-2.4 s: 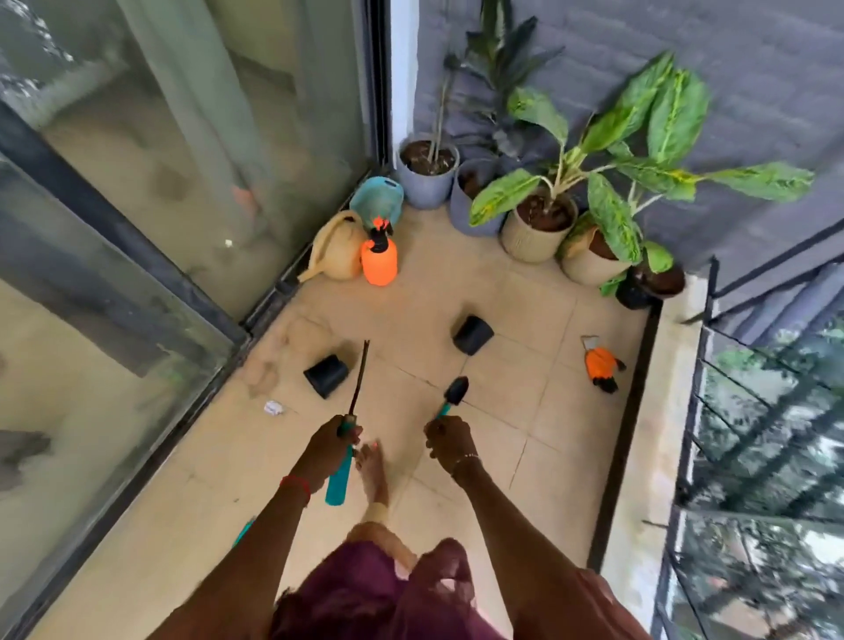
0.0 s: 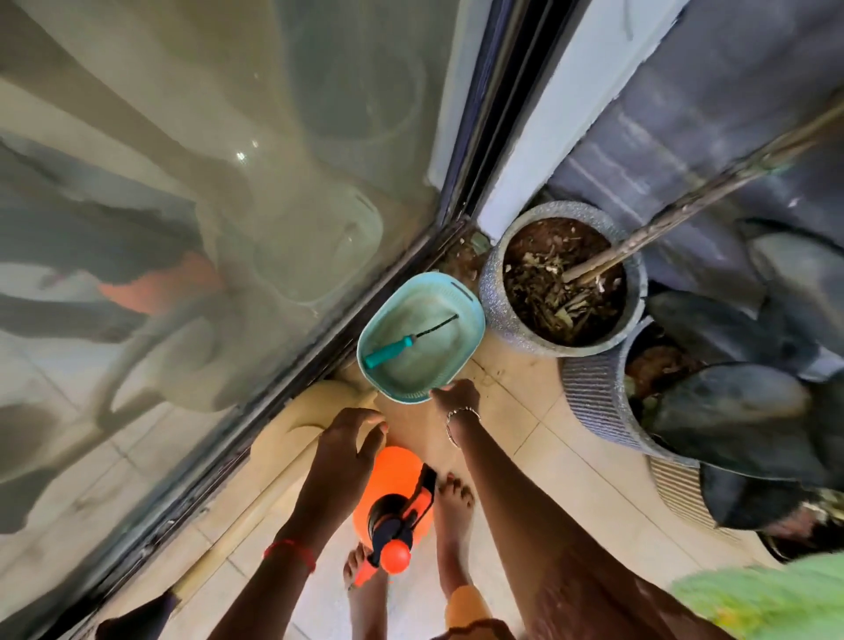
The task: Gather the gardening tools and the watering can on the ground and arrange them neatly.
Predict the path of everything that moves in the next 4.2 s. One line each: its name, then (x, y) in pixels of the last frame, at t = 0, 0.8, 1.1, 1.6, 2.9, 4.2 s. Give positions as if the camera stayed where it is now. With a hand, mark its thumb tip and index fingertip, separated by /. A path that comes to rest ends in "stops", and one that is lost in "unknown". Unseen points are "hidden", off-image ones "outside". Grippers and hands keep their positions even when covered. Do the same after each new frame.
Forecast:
left hand: (373, 424)/(377, 413) outside unknown
right hand: (432, 392)/(443, 395) outside unknown

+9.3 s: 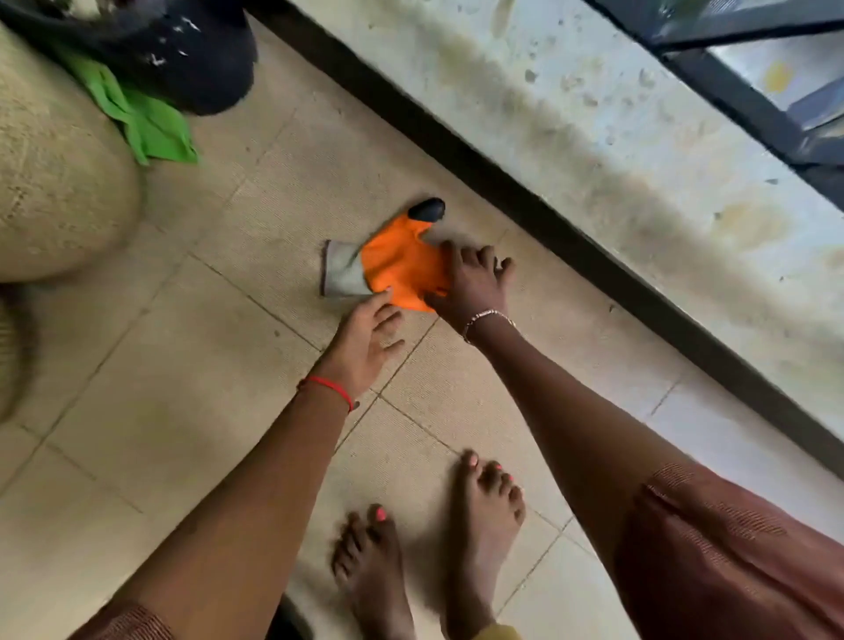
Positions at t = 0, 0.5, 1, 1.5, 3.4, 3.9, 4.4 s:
orange and grey gardening glove: (396, 264) (561, 316) outside outside hidden hidden hidden
left hand: (391, 294)/(397, 295) (574, 310)/(590, 306) unknown
right hand: (429, 289)/(450, 239) (571, 366)/(581, 354) outside unknown

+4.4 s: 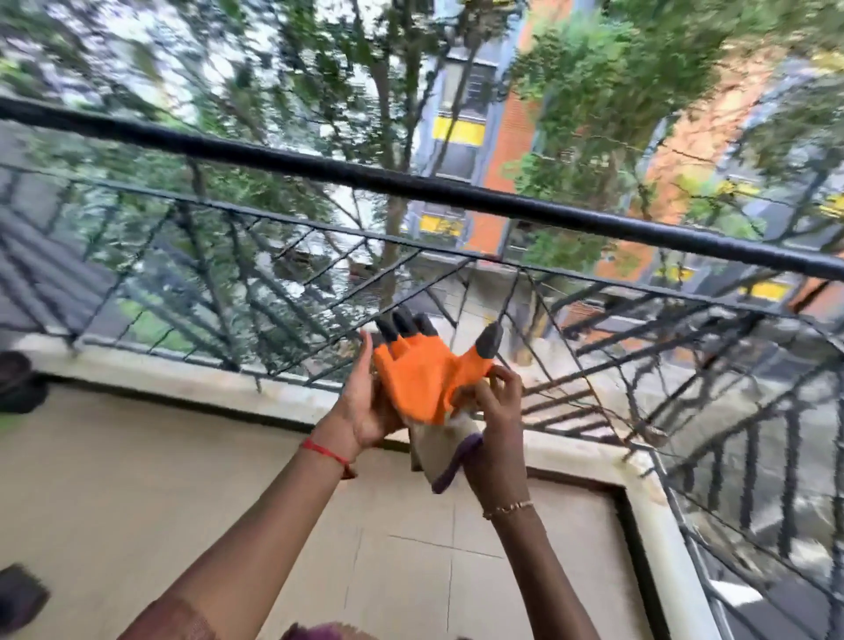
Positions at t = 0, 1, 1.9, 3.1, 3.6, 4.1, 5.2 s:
orange and grey gardening glove: (402, 389) outside outside outside outside outside outside
orange and grey gardening glove: (431, 393) outside outside outside outside outside outside
left hand: (380, 328)/(438, 354) outside outside outside unknown
right hand: (464, 415)/(461, 390) outside outside outside unknown

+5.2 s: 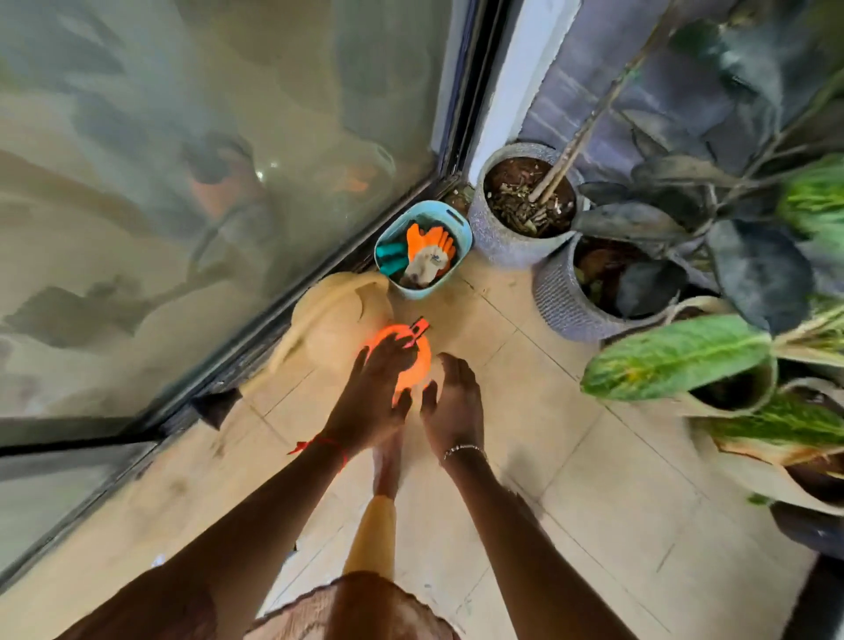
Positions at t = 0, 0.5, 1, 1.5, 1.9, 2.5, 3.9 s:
small black plastic pot: (515, 523) (515, 523) (515, 523) (515, 523) (515, 523) (493, 529) (269, 500)
left hand: (403, 398)/(416, 350) outside outside (486, 627)/(480, 596) (512, 571)/(505, 545) (488, 566)/(478, 546) (245, 548)/(247, 525)
right hand: (427, 384)/(436, 362) outside outside (539, 619)/(547, 608) (549, 541)/(544, 545) (502, 556)/(504, 565) (294, 510)/(299, 484)

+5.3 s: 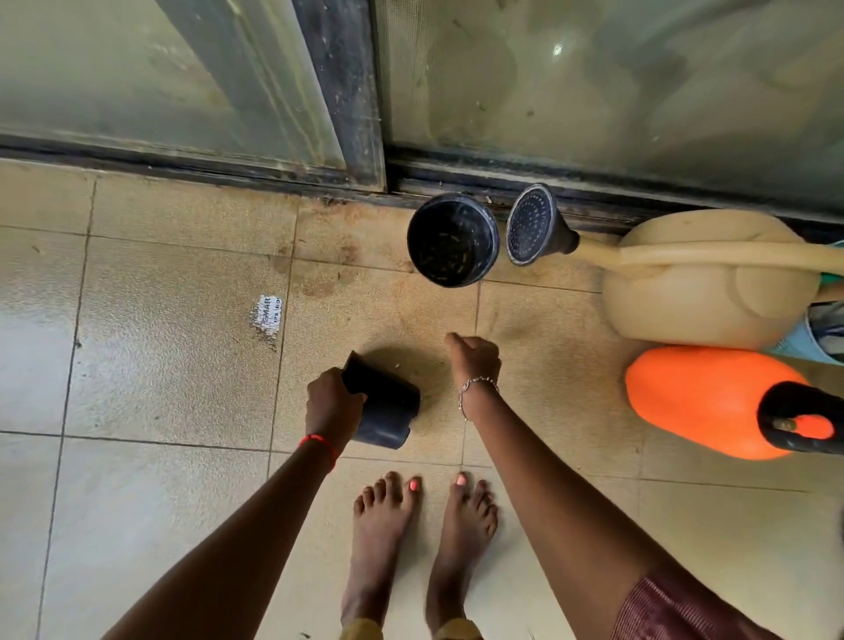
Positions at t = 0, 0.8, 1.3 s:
small black plastic pot: (378, 401) (439, 402) (449, 347)
left hand: (361, 396)/(341, 379) (435, 585)/(336, 346) (401, 386)/(405, 343)
right hand: (442, 334)/(440, 357) (517, 451)/(506, 426) (469, 397)/(472, 380)

